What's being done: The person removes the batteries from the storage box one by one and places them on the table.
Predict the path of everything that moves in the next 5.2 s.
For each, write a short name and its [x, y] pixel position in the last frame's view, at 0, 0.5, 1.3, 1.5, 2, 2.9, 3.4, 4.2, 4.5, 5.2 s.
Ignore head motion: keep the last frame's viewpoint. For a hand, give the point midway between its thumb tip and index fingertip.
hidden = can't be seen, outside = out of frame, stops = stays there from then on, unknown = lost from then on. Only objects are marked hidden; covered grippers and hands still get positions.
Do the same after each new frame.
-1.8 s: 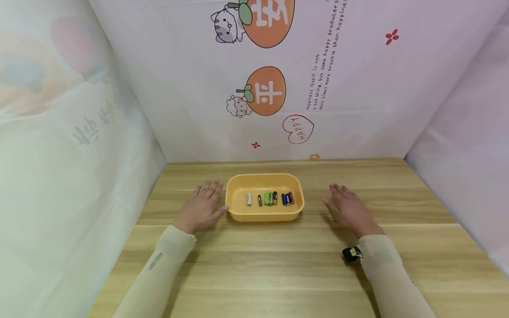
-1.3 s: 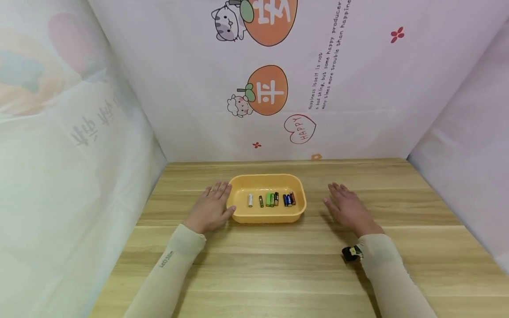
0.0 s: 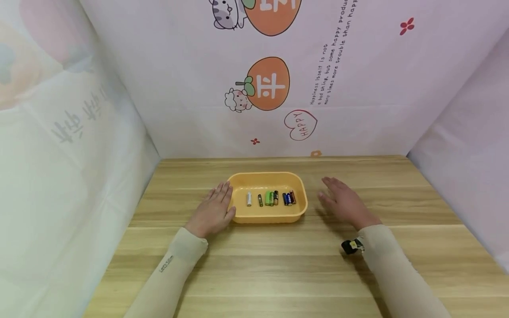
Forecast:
brown and black battery: [293, 197] [293, 197] [293, 197] [293, 197] [293, 197] [285, 198] hidden hidden hidden [278, 189]
right hand: [326, 185] [318, 181] [301, 179] [298, 179] [295, 189] [292, 193] [292, 193] [286, 195] [286, 192] [280, 190]

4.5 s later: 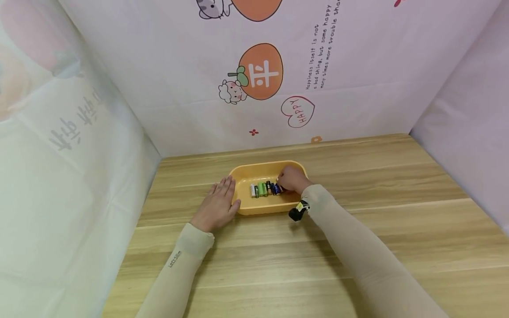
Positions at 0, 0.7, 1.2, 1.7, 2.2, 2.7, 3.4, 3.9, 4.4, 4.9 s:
brown and black battery: hidden [279, 180] [278, 178] [285, 175] [291, 174] [301, 172] [313, 172] [320, 175] [327, 177] [329, 180]
right hand: [287, 182] [281, 181] [281, 175] [288, 172] [294, 171] [303, 168] [315, 169] [323, 171] [329, 174] [332, 176]

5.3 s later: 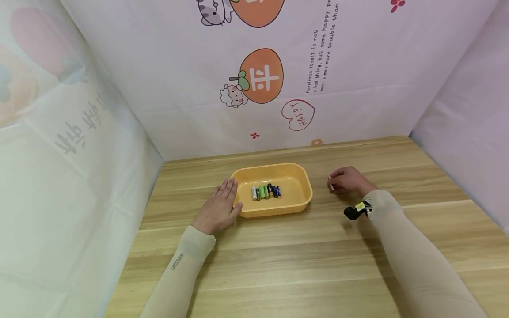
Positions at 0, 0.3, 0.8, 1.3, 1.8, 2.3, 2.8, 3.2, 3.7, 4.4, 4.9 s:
right hand: [334, 180] [334, 181] [335, 183] [335, 183] [334, 183] [335, 182] [340, 178] [336, 172] [329, 169] [311, 166] [297, 168]

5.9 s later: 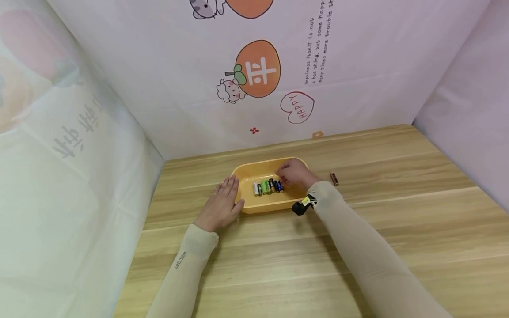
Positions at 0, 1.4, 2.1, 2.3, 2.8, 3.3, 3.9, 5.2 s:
thick blue battery: [281, 186] [283, 188] [284, 187] [284, 186] [284, 184] [284, 183] [287, 179] [293, 174]
right hand: [282, 173] [288, 184] [291, 182] [291, 185] [289, 180] [284, 175] [286, 174] [294, 167]

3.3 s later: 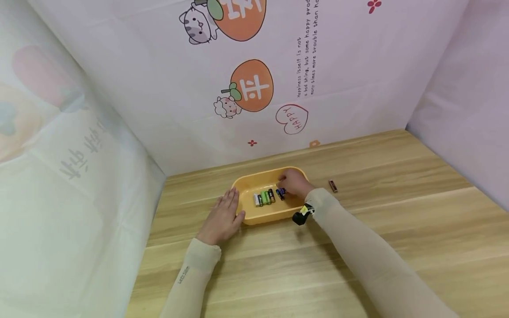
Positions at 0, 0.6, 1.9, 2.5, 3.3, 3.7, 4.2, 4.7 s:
thick blue battery: [282, 191] [285, 188] [290, 182] [298, 180] [307, 178] [314, 177] [330, 178] [335, 180]
right hand: [282, 184] [283, 182] [290, 175] [298, 172] [308, 169] [315, 169] [332, 169] [337, 171]

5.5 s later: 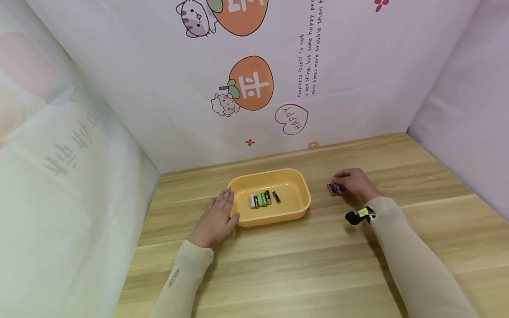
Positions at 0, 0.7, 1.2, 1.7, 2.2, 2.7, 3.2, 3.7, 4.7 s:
right hand: [338, 178] [338, 180] [338, 181] [338, 182] [340, 180] [334, 170] [316, 165] [303, 168] [287, 174]

